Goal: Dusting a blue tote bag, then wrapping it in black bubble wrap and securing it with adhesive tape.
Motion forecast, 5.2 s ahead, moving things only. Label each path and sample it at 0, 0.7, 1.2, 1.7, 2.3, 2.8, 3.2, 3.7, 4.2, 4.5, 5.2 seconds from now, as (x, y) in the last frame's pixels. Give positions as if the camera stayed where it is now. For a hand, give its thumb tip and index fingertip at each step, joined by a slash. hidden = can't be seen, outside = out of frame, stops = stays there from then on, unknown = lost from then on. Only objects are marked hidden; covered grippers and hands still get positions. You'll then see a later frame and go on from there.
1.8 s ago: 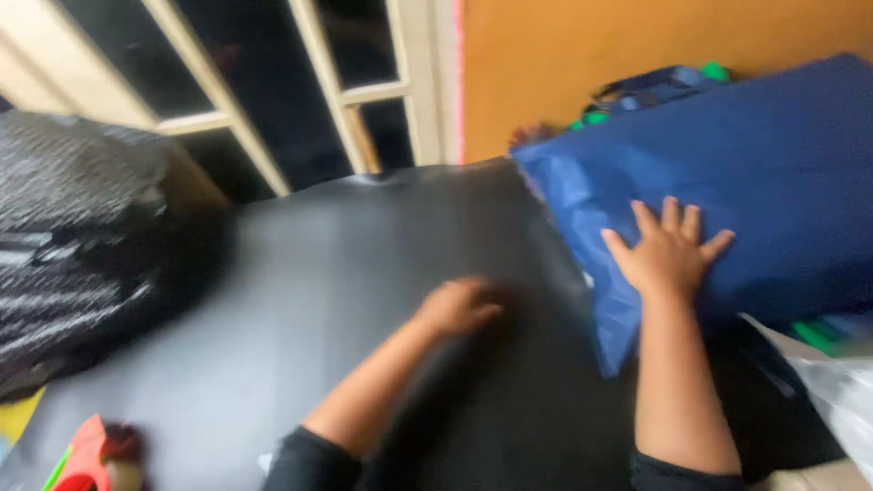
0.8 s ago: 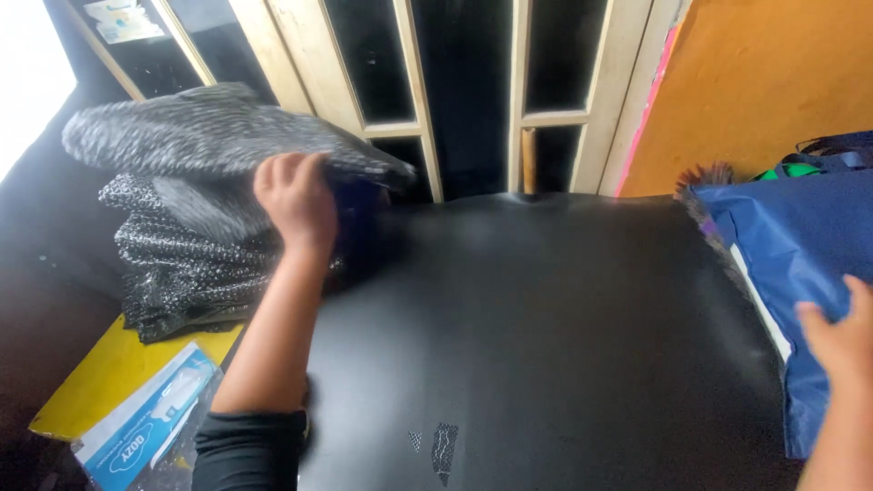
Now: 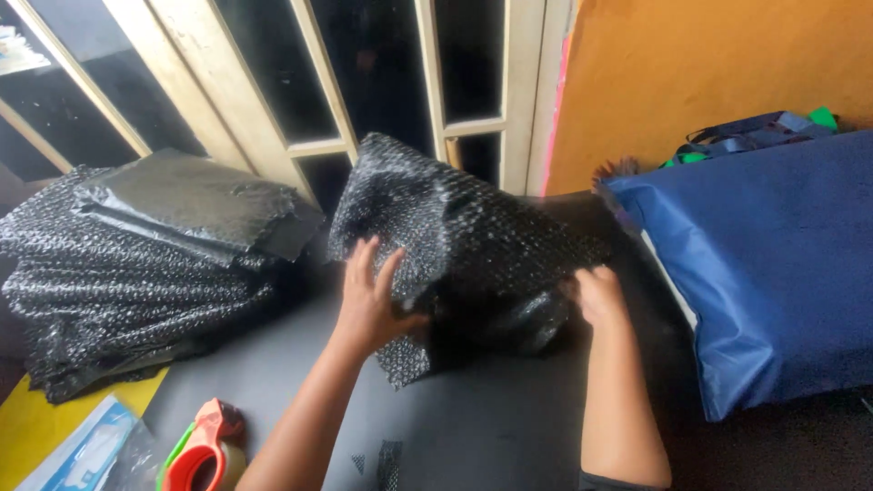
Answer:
large black bubble wrap sheet: (457, 252) (436, 262) (439, 244) (447, 288) (455, 314) (471, 338) (465, 353) (471, 364) (462, 363) (452, 358) (473, 356)
folded smooth grey-black bubble wrap: (191, 205) (191, 205) (191, 205) (191, 205) (191, 205) (191, 205) (191, 205) (191, 205) (191, 205) (191, 205) (261, 212)
left hand: (421, 317)/(403, 249) (458, 334)/(386, 293) (335, 288)/(334, 274) (223, 294)/(203, 298) (380, 465)/(377, 389) (266, 448)/(267, 406) (238, 437)/(242, 438) (366, 423)/(357, 365) (417, 428)/(412, 367) (376, 415)/(362, 358) (309, 240)/(271, 224)
right hand: (573, 269)/(579, 265) (545, 291)/(547, 292) (573, 289)/(571, 288) (665, 360)/(657, 353) (620, 368)/(610, 359) (629, 369)/(617, 359) (644, 371)/(629, 357) (803, 394)/(782, 348) (584, 407)/(599, 345) (697, 385)/(679, 352) (697, 387)/(678, 353)

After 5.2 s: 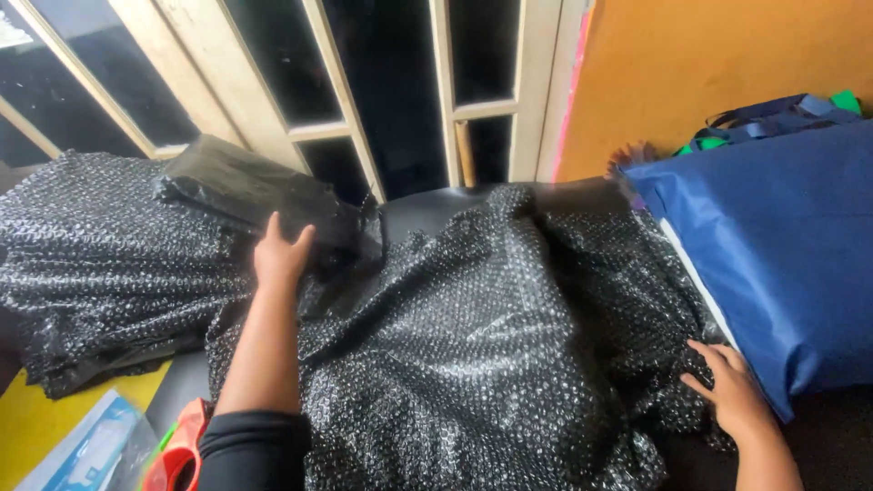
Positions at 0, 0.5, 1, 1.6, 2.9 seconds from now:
large black bubble wrap sheet: (477, 348) (466, 345) (466, 345) (472, 339) (523, 313)
filled blue tote bag: (791, 245) (791, 245) (791, 245) (791, 245) outside
folded smooth grey-black bubble wrap: (259, 198) (97, 141) (87, 184) (87, 184) hidden
left hand: (309, 229)/(270, 211) (125, 195)/(53, 179) (129, 217)/(72, 215) (476, 415)/(488, 353) (698, 436)/(698, 370)
right hand: (707, 380)/(688, 345) (712, 387)/(684, 344) (699, 375)/(692, 337) (631, 329)/(643, 297) outside

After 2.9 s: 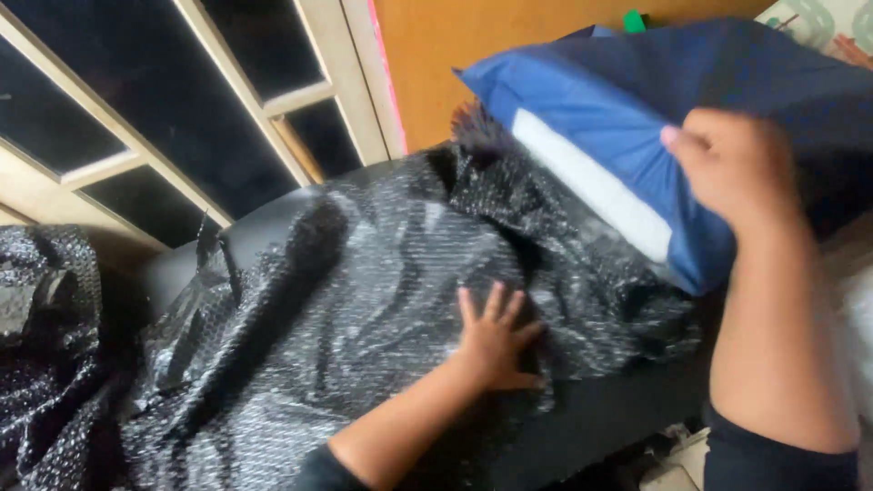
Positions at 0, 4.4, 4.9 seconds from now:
large black bubble wrap sheet: (396, 307) (571, 198) (608, 242)
right hand: (662, 137)/(698, 169) (628, 148)/(640, 145) (675, 364)/(617, 319)

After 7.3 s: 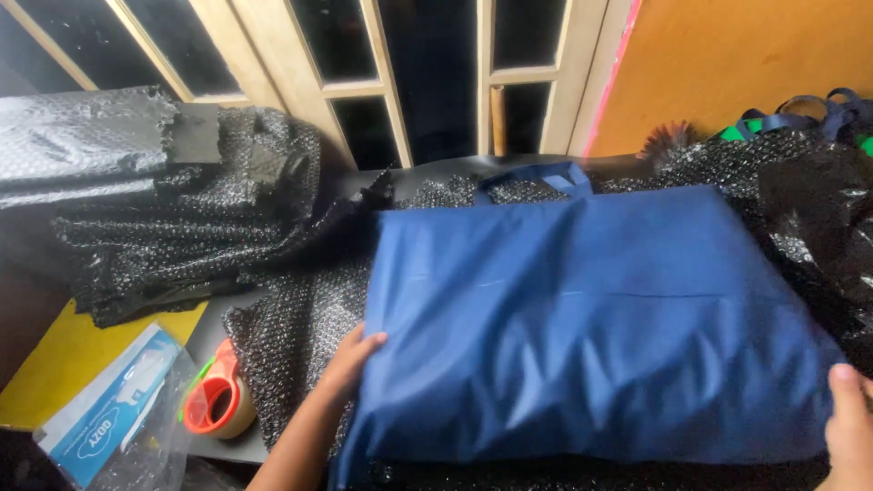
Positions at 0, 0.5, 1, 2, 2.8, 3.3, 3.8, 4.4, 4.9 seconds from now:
large black bubble wrap sheet: (777, 245) (777, 245) (747, 246) (747, 254) (751, 276) (741, 274) (724, 265) (722, 255) (753, 255)
filled blue tote bag: (580, 321) (551, 318) (559, 320) (567, 311) (581, 311) stops
left hand: (385, 336)/(386, 324) (284, 377)/(263, 366) (291, 436)/(280, 438) (216, 456)/(212, 449) (285, 444)/(283, 425) (447, 464)/(448, 475) (335, 479)/(343, 440) (282, 472)/(290, 443) (412, 252)/(414, 216)
right hand: (845, 369)/(840, 372) (796, 378)/(797, 355) (448, 430)/(421, 392) (458, 381)/(430, 379) (451, 396)/(430, 393) (372, 407)/(362, 359) (409, 322)/(409, 322) (440, 333)/(430, 341) (446, 328)/(437, 310)

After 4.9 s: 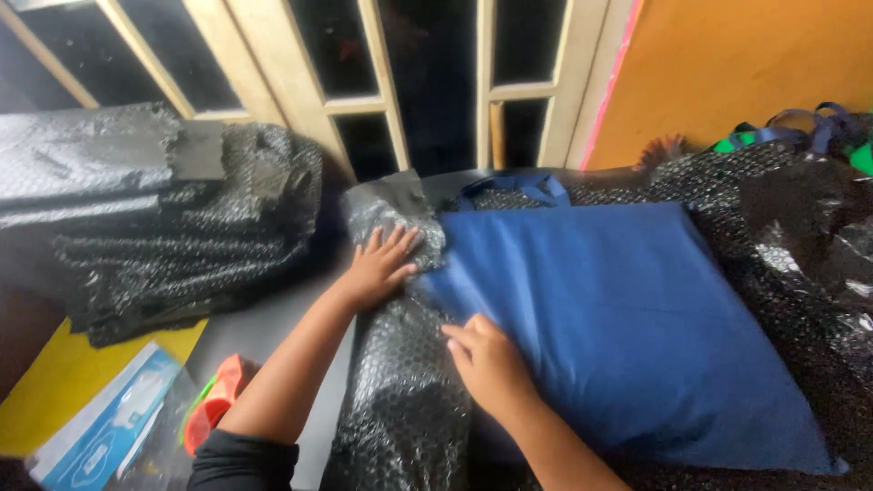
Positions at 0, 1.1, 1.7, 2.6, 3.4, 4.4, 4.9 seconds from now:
large black bubble wrap sheet: (757, 266) (768, 267) (780, 270) (837, 311) (838, 286) (588, 292) (580, 305)
filled blue tote bag: (587, 327) (587, 327) (587, 327) (568, 322) (578, 318) stops
left hand: (416, 266)/(417, 230) (415, 208)/(412, 208) (395, 225)/(387, 194) (414, 393)/(408, 312) (424, 370)/(400, 316) (417, 266)/(425, 273) (422, 236)/(401, 218)
right hand: (452, 343)/(443, 325) (432, 385)/(448, 323) (439, 380)/(448, 322) (769, 392)/(756, 355) outside (458, 343)/(476, 286) (472, 449)/(454, 387)

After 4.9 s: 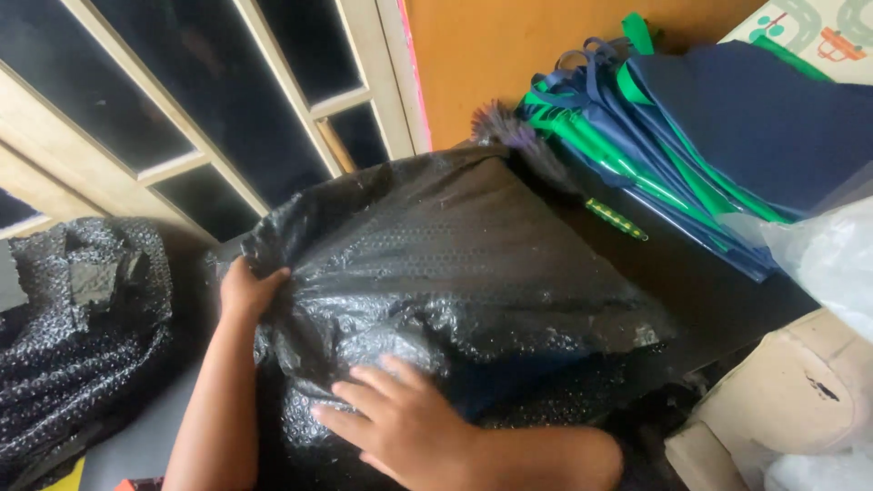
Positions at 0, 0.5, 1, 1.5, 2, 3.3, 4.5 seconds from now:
large black bubble wrap sheet: (443, 280) (455, 307) (445, 321) (437, 304) (414, 298) (444, 310) (445, 309)
left hand: (286, 272)/(260, 263) (329, 289)/(318, 273) (332, 354)/(324, 302) (333, 356)/(320, 304) (337, 362)/(319, 304) (295, 371)/(279, 330) (311, 354)/(276, 303)
right hand: (371, 458)/(320, 412) (493, 407)/(455, 410) (513, 444)/(475, 438) (540, 156)/(535, 157) (493, 154)/(501, 151) (349, 345)/(336, 336) (331, 405)/(317, 371)

